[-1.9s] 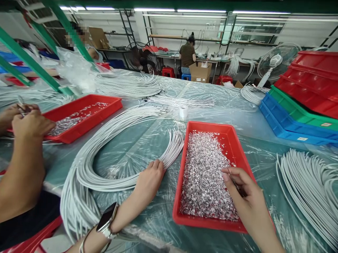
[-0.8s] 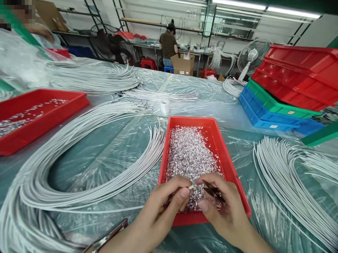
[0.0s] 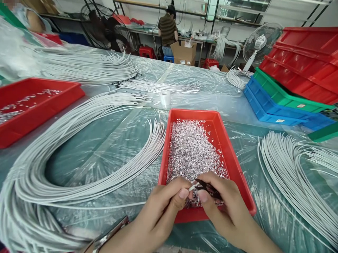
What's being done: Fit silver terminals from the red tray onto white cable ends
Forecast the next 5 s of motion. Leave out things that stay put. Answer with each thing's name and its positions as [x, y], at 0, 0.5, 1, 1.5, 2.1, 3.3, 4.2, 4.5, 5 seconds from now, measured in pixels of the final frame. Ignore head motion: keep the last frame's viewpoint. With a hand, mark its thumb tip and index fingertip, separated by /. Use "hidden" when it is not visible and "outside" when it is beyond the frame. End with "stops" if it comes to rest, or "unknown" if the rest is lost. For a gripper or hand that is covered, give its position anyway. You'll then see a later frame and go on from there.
small dark thread snips: [209, 189] [211, 194] [210, 195] [219, 197] [217, 196] [212, 194] [211, 192] [208, 201] [200, 184]
white cable: [95, 208] [97, 208] [99, 209] [98, 210] [105, 208] [117, 197] [117, 197] [107, 202] [88, 212]
left hand: [186, 191]/[187, 208] [181, 196]/[192, 200] [176, 197]/[191, 197] [186, 197]/[188, 209] [187, 196]/[196, 196] [190, 200]/[195, 199] [183, 195]/[192, 194] [185, 190]/[185, 207] [176, 186]/[181, 190]
right hand: [198, 193]/[195, 195] [198, 195]/[192, 200] [197, 194]/[193, 205] [200, 200]/[195, 187] [206, 197]/[200, 195] [202, 193]/[206, 202] [200, 193]/[200, 200] [202, 194]/[193, 197] [195, 190]/[190, 178]

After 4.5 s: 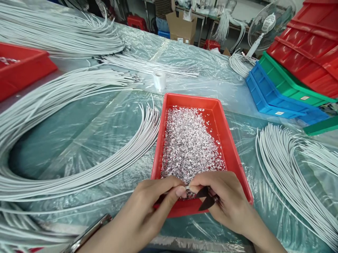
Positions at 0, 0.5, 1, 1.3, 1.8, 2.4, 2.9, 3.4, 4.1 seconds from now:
small dark thread snips: [209, 198] [200, 180] [195, 183] [194, 184] [191, 183] [185, 184] [181, 184] [213, 196] [216, 197]
white cable: [82, 206] [52, 222] [55, 219] [61, 217] [67, 216] [73, 213] [57, 216] [72, 215] [90, 204]
left hand: [183, 187]/[182, 204] [172, 182]/[178, 187] [173, 187]/[182, 191] [174, 189]/[182, 189] [175, 190]/[183, 186] [177, 197]/[185, 192] [156, 190]/[168, 187] [177, 191]/[188, 187] [187, 202]/[194, 201]
right hand: [202, 190]/[192, 194] [195, 186]/[188, 173] [188, 188]/[182, 185] [188, 187]/[181, 189] [187, 186]/[182, 197] [187, 185]/[184, 203] [182, 183]/[182, 197] [193, 196]/[190, 191] [207, 206]/[206, 211]

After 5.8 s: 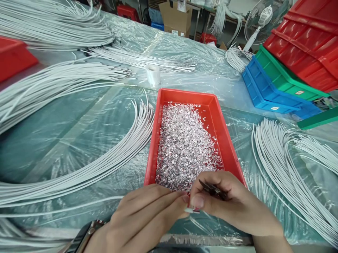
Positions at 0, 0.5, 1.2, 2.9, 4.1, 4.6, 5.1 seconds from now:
small dark thread snips: [214, 190] [214, 196] [212, 197] [218, 162] [209, 177] [197, 175] [193, 180]
white cable: [77, 205] [49, 226] [49, 223] hidden hidden hidden hidden
white cable: hidden hidden hidden hidden [26, 222] [40, 215] [36, 216]
right hand: [189, 203]/[194, 205] [183, 196]/[185, 195] [188, 192]/[186, 197] [199, 157]/[209, 173] [190, 173]/[200, 188] [189, 179]/[185, 185] [184, 186]/[181, 185]

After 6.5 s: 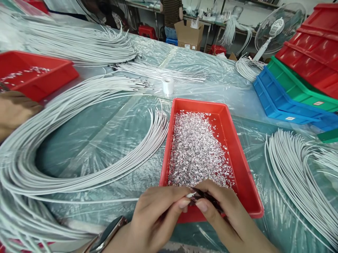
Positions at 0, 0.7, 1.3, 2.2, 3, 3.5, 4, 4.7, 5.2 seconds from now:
small dark thread snips: [206, 198] [221, 204] [212, 213] [215, 202] [220, 200] [218, 199] [219, 203] [217, 199] [215, 198]
white cable: [91, 202] [99, 205] [108, 203] [118, 197] [119, 197] [118, 197] [120, 196] [100, 206] [100, 207]
left hand: [182, 202]/[193, 201] [189, 198]/[199, 194] [193, 199]/[199, 203] [194, 209]/[201, 206] [195, 212]/[202, 212] [193, 214]/[201, 212] [193, 216]/[203, 213] [188, 192]/[190, 203] [188, 191]/[190, 202]
right hand: [196, 195]/[191, 199] [204, 205]/[198, 198] [205, 213]/[202, 206] [208, 211]/[210, 215] [204, 211]/[207, 214] [205, 212]/[209, 216] [205, 218]/[209, 219] [197, 196]/[196, 197] [197, 193]/[195, 198]

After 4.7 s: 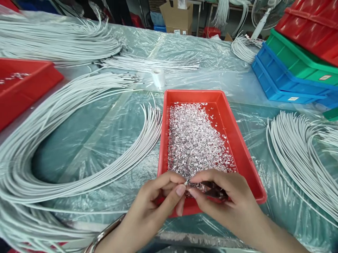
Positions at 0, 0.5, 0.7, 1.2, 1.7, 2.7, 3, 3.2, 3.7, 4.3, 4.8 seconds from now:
small dark thread snips: [214, 190] [213, 190] [214, 190] [213, 191] [211, 191] [211, 197] [212, 197] [212, 197] [228, 195] [240, 158] [223, 165]
left hand: [184, 187]/[187, 197] [185, 185]/[188, 196] [185, 186]/[188, 195] [184, 185]/[186, 197] [184, 187]/[186, 198] [186, 187]/[186, 196] [186, 188]/[189, 194] [185, 189]/[188, 192] [184, 186]/[188, 190] unknown
right hand: [194, 190]/[193, 191] [194, 187]/[191, 191] [195, 186]/[191, 192] [193, 185]/[192, 189] [194, 186]/[193, 193] [194, 191]/[193, 199] [193, 192]/[192, 200] [193, 195]/[192, 201] [203, 186]/[200, 189] [220, 151]/[224, 158] [207, 160]/[212, 168]

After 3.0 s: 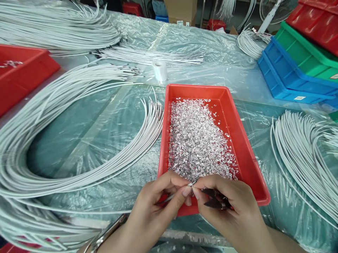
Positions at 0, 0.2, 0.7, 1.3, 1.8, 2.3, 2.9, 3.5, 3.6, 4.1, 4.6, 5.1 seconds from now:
small dark thread snips: [217, 200] [217, 200] [235, 198] [247, 159] [228, 165] [228, 166] [221, 178] [205, 178] [204, 179] [201, 183] [200, 185] [195, 188]
white cable: hidden hidden hidden hidden hidden hidden [57, 213] [74, 204] [73, 204] [75, 202] [78, 205] [70, 207]
right hand: [197, 193]/[195, 203] [196, 197]/[196, 203] [207, 188]/[204, 191] [226, 150]/[229, 159] [211, 159]/[216, 169] [211, 159]/[219, 171] [204, 177]/[208, 183] [199, 184]/[191, 175] [199, 184]/[191, 175] [198, 188]/[186, 182] [196, 191]/[184, 175] [193, 192]/[181, 177]

